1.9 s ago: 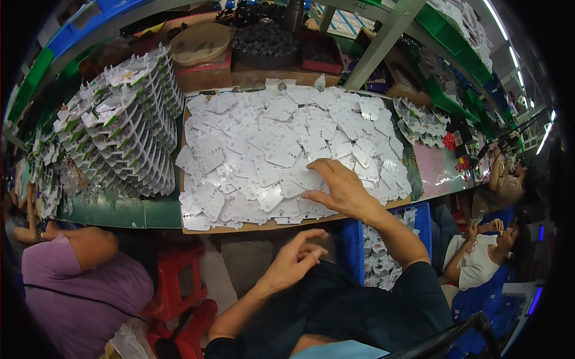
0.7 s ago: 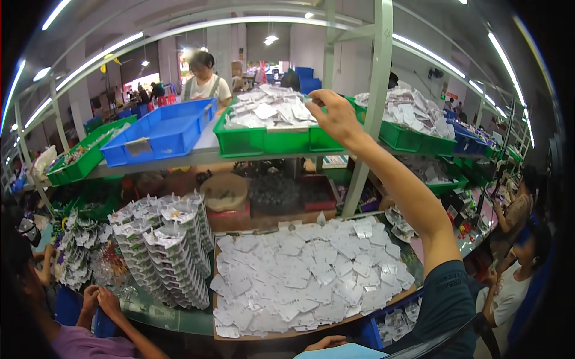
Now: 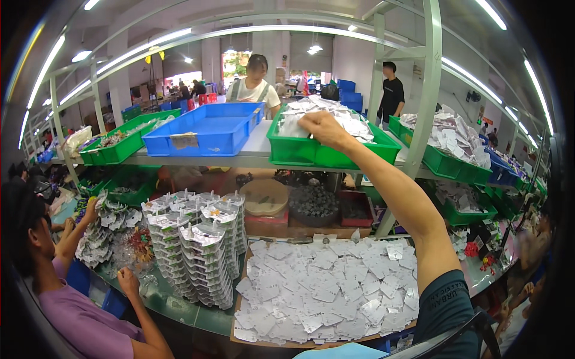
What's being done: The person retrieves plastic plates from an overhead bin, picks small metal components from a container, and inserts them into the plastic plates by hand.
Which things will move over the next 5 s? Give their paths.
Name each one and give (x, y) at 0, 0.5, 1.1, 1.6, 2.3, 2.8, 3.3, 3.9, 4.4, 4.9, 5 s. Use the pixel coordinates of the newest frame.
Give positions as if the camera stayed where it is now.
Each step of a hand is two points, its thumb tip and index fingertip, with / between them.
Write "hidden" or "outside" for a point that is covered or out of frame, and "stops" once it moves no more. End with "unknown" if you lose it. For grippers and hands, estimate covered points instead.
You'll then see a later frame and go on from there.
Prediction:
white plastic plate: (295, 127) (347, 258) (334, 289) stops
bunch of white plastic plates: hidden hidden hidden hidden hidden hidden hidden (341, 117) (346, 103) (340, 171) (331, 244)
left hand: (340, 351)/(346, 343) outside/(343, 357) outside outside outside/(327, 358) outside (305, 335)/(307, 335) (146, 301)/(147, 300) (165, 291)/(168, 289) (318, 282)/(312, 257) (323, 277)/(320, 252)
right hand: (298, 121)/(301, 127) (350, 247)/(345, 243) (341, 280)/(339, 276) (345, 280)/(342, 279) (355, 316)/(353, 313) (378, 324)/(375, 319) (346, 118)/(363, 102) (345, 125)/(351, 117) (347, 110)/(349, 105) (353, 170)/(345, 168) (347, 247)/(338, 241)

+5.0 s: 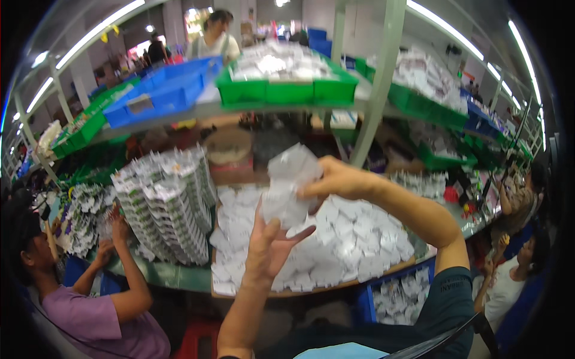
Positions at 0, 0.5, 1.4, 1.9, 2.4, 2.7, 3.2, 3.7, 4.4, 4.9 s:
bunch of white plastic plates: (290, 187) (313, 282) (311, 286) (315, 278) (309, 279) (306, 277) (293, 280) (303, 287) (302, 284) (308, 282)
white plastic plate: hidden hidden hidden hidden hidden hidden (323, 249) (306, 204) stops
left hand: (283, 224)/(282, 197) (313, 284)/(314, 272) (308, 290)/(313, 276) (315, 284)/(309, 265) (307, 285)/(302, 266) (303, 281)/(302, 265) (294, 279)/(291, 264) (303, 288)/(304, 274) (304, 287)/(302, 272) (308, 282)/(309, 268)
right hand: (306, 190)/(298, 184) (324, 266)/(320, 256) (324, 202)/(317, 194) (332, 264)/(325, 258) (325, 264)/(322, 253) (322, 259)/(318, 251) (335, 245)/(333, 238) (318, 199)/(318, 198) (319, 247)/(316, 248) (328, 247)/(325, 240)

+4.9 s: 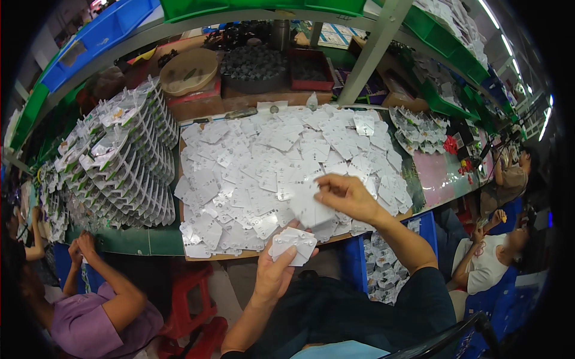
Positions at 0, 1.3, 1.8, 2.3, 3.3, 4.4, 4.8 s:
bunch of white plastic plates: (294, 246) (304, 248) (305, 242) (287, 235) (300, 236) (306, 238) (306, 238)
white plastic plate: (312, 206) (289, 145) stops
white plastic plate: hidden hidden hidden hidden (306, 126) (300, 130) (290, 133)
left hand: (293, 247)/(294, 226) (302, 264)/(311, 232) (307, 250)/(303, 227) (297, 245)/(286, 221) (286, 237)/(292, 225) (292, 238)/(297, 226) (294, 239)/(298, 226)
right hand: (318, 201)/(313, 188) (305, 136)/(305, 127) (314, 237)/(311, 220) (315, 234)/(313, 225) (314, 112)/(310, 109) (312, 119)/(308, 117) (294, 121)/(288, 117)

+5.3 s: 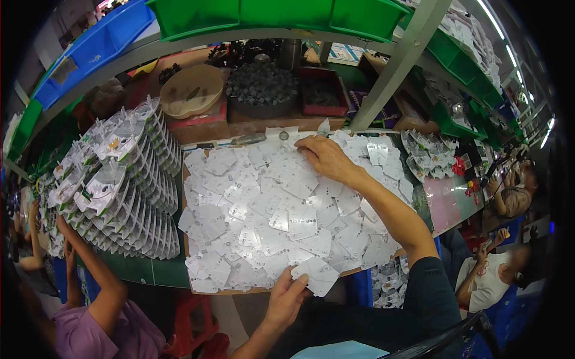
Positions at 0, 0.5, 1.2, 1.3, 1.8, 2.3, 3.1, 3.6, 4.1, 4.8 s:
bunch of white plastic plates: (315, 276) (315, 276) (314, 270) (312, 272) (298, 272) (275, 252) (260, 146) (262, 148) (259, 150) (251, 142)
white plastic plate: (301, 162) (309, 163) (313, 161) (313, 161) (313, 161) (313, 161) hidden hidden hidden hidden
left hand: (303, 276)/(308, 267) (305, 278)/(309, 263) (306, 283)/(306, 273) (305, 284)/(306, 274) (287, 286)/(291, 275) (258, 265)/(256, 247) (272, 277)/(271, 262) (266, 282)/(267, 269) stops
right hand: (307, 151)/(300, 146) (325, 162)/(318, 154) (327, 270)/(320, 258) (327, 272)/(319, 259) (314, 275)/(305, 265) (285, 251)/(276, 236) (272, 153)/(273, 151) (277, 154)/(271, 152) (257, 156)/(264, 141) (260, 141)/(260, 138)

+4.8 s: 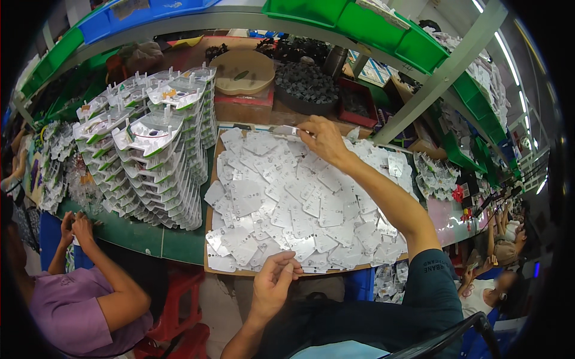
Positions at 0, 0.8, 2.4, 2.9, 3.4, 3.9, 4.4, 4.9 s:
bunch of white plastic plates: (287, 132) (291, 140) (287, 147) (287, 147) (287, 147) hidden hidden hidden
thin strip of small metal components: (241, 75) (241, 75) (241, 75) (241, 75) (241, 75) (241, 75) (240, 75) (253, 120)
left hand: (292, 265)/(294, 254) (294, 268)/(296, 257) (295, 269)/(297, 258) (298, 268)/(299, 257) (309, 279)/(313, 270) (318, 282)/(322, 271) (304, 272)/(305, 260) (262, 220)/(261, 202)
right hand: (303, 132)/(301, 129) (307, 151)/(304, 147) (279, 143)/(280, 128) (286, 127)/(285, 124) (319, 147)/(316, 145) (274, 92)/(270, 89) (255, 82)/(250, 82) (259, 121)/(257, 124)

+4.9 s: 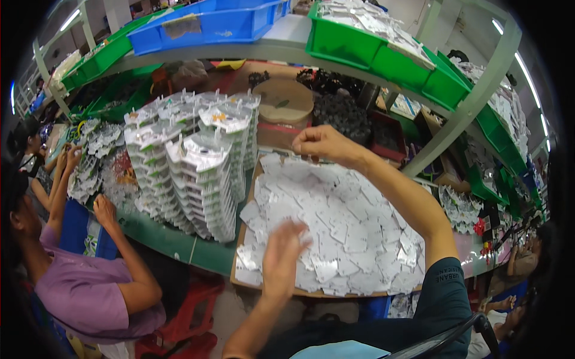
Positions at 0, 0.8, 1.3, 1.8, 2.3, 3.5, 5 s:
thin strip of small metal components: (293, 149) (333, 246) (345, 271) (341, 270) (343, 272) (342, 272) (367, 166)
left hand: (293, 239)/(293, 224) (329, 249)/(342, 245) (343, 270)/(348, 273) (342, 273)/(347, 277) (341, 275)/(348, 280) (333, 272)/(343, 281) (335, 293)/(346, 295)
right hand: (298, 150)/(296, 152) (335, 247)/(334, 239) (352, 269)/(349, 264) (347, 270)/(344, 265) (349, 272)/(344, 270) (348, 272)/(344, 266) (368, 168)/(367, 166)

